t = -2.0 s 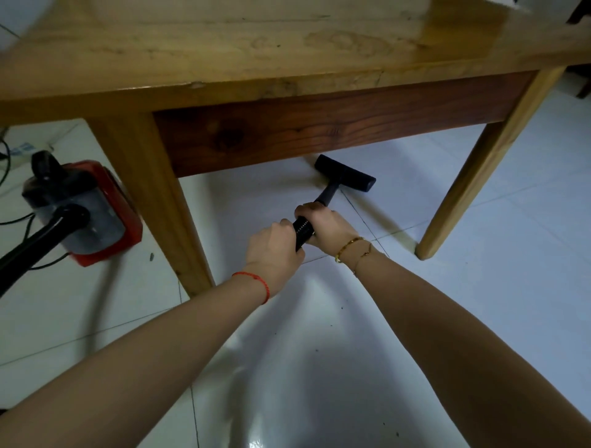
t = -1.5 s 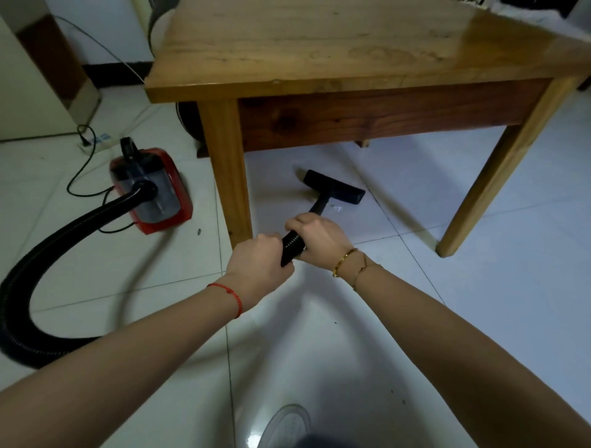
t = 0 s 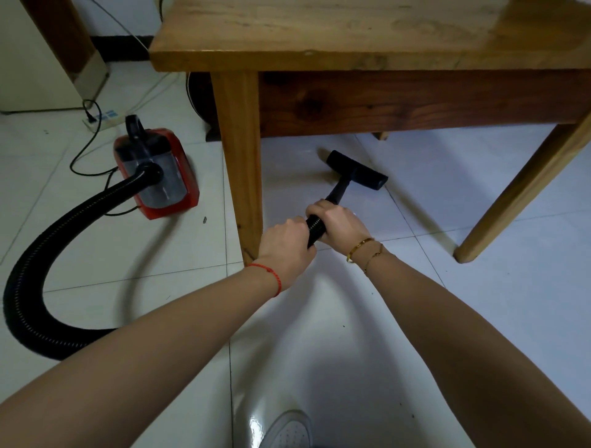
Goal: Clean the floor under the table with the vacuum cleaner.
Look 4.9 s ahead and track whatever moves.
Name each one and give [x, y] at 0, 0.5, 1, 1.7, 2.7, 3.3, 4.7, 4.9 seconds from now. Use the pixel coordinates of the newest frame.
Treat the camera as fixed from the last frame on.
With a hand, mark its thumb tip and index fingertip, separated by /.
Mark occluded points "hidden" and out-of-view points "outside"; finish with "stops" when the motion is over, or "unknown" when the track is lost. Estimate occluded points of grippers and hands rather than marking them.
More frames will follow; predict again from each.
black vacuum hose with floor nozzle: [315, 228] [285, 243] [281, 270] [318, 286] [375, 281] outside [296, 212] [280, 247]
left hand: [311, 235]/[302, 226] [282, 254]/[273, 249] [277, 285]/[261, 273] [314, 300]/[300, 290] [374, 291]/[333, 263] unknown
right hand: [315, 229]/[314, 220] [282, 248]/[277, 237] [280, 271]/[280, 255] [319, 281]/[326, 271] [365, 284]/[360, 273] outside [298, 210]/[293, 209] [284, 243]/[278, 234]

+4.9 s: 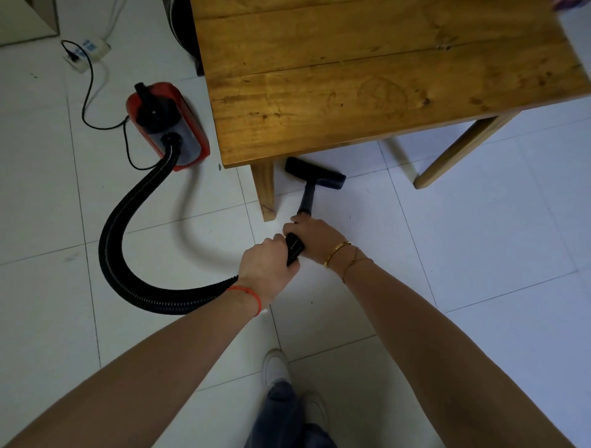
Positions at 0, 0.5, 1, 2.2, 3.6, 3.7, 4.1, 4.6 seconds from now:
black vacuum hose with floor nozzle: [294, 247] [311, 296] [344, 268] [366, 229] [343, 245] [366, 235] [429, 212] [400, 218]
left hand: [294, 253]/[279, 245] [308, 305]/[295, 293] [341, 273]/[331, 257] [368, 232]/[355, 221] [334, 247]/[330, 231] [358, 235]/[354, 220] [424, 211]/[418, 196] [394, 218]/[387, 202]
right hand: [295, 240]/[291, 233] [309, 293]/[309, 285] [342, 263]/[341, 254] [368, 237]/[364, 219] [346, 254]/[348, 238] [369, 243]/[369, 229] [431, 221]/[430, 209] [406, 227]/[402, 213]

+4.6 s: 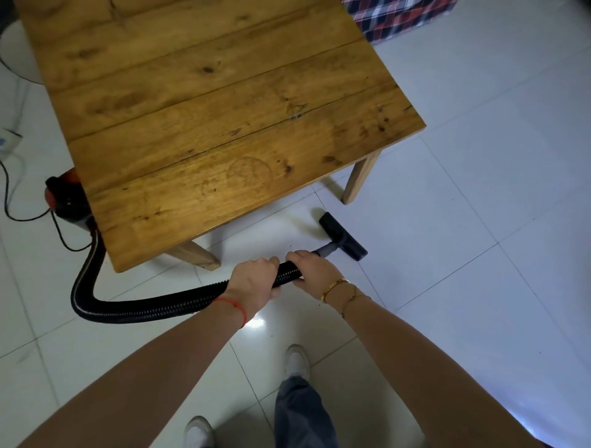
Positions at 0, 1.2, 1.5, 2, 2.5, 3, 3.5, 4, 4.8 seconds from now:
black vacuum hose with floor nozzle: [287, 272] [89, 419] [143, 385] [263, 299] [293, 260] [223, 315] [73, 399] outside outside
left hand: [278, 277]/[272, 262] [65, 436]/[65, 413] [123, 399]/[122, 377] [252, 306]/[247, 292] [285, 265]/[277, 252] [209, 322]/[206, 306] [45, 414]/[48, 394] outside outside
right hand: [296, 276]/[292, 264] [109, 415]/[106, 396] [159, 383]/[157, 368] [270, 300]/[268, 290] [297, 264]/[295, 254] [235, 316]/[228, 305] [93, 396]/[88, 380] outside outside

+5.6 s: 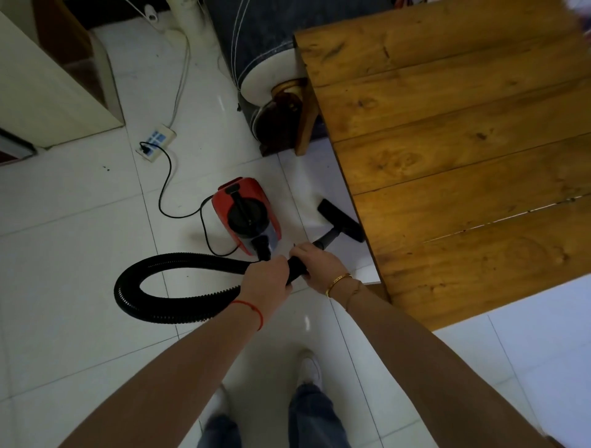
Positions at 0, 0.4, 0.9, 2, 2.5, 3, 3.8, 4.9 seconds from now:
black vacuum hose with floor nozzle: [295, 268] [240, 283] [199, 281] [275, 203] [216, 240] [211, 233] [266, 168] [209, 254]
left hand: [290, 272]/[282, 263] [229, 288]/[226, 275] [184, 284]/[184, 274] [268, 204]/[265, 195] [207, 245]/[201, 234] [202, 238]/[195, 228] [256, 171]/[248, 162] [194, 252]/[197, 237]
right hand: [304, 270]/[295, 259] [252, 285]/[241, 270] [212, 284]/[204, 266] [279, 209]/[281, 198] [222, 251]/[219, 232] [216, 245]/[212, 226] [274, 176]/[264, 164] [216, 265]/[213, 246]

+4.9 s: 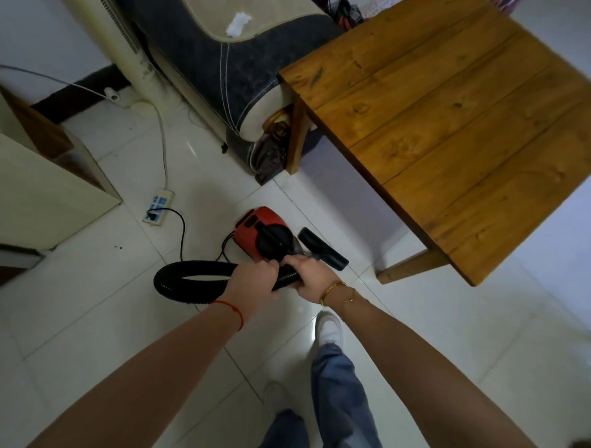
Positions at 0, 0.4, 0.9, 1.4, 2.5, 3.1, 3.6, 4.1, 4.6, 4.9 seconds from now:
black vacuum hose with floor nozzle: [287, 275] [313, 267] [354, 229] [342, 241] [306, 347] [404, 372] [471, 356] [477, 376] [437, 413] [466, 394]
left hand: [277, 277]/[273, 265] [305, 269]/[301, 256] [349, 227]/[344, 219] [341, 240]/[336, 227] [298, 348]/[306, 332] [402, 376]/[400, 361] [474, 360]/[465, 346] [483, 380]/[473, 367] [443, 426]/[436, 408] [471, 402]/[461, 389]
right hand: [295, 284]/[285, 269] [320, 275]/[311, 258] [357, 236]/[353, 226] [342, 249]/[339, 239] [305, 354]/[311, 338] [403, 379]/[405, 366] [469, 361]/[463, 351] [475, 379]/[466, 370] [433, 412]/[426, 402] [463, 393]/[455, 387]

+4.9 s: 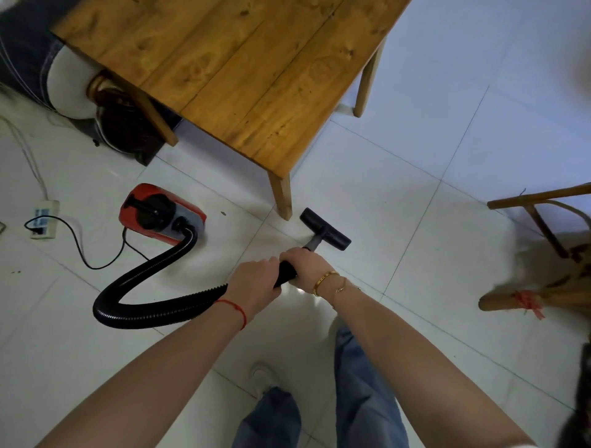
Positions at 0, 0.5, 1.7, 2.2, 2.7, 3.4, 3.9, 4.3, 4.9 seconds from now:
black vacuum hose with floor nozzle: [286, 271] [353, 189] [352, 157] [312, 230] [302, 244] [373, 143] [385, 119] [370, 146] [279, 248]
left hand: [279, 273]/[273, 266] [352, 188]/[343, 184] [350, 157]/[342, 154] [307, 232]/[300, 226] [296, 244]/[289, 237] [370, 142]/[362, 137] [382, 119]/[374, 116] [365, 145]/[358, 144] [268, 248]/[265, 242]
right hand: [292, 272]/[287, 269] [356, 194]/[349, 190] [351, 164]/[345, 160] [312, 235]/[306, 228] [304, 247]/[298, 239] [373, 147]/[368, 143] [386, 122]/[379, 120] [371, 148]/[366, 148] [283, 251]/[278, 245]

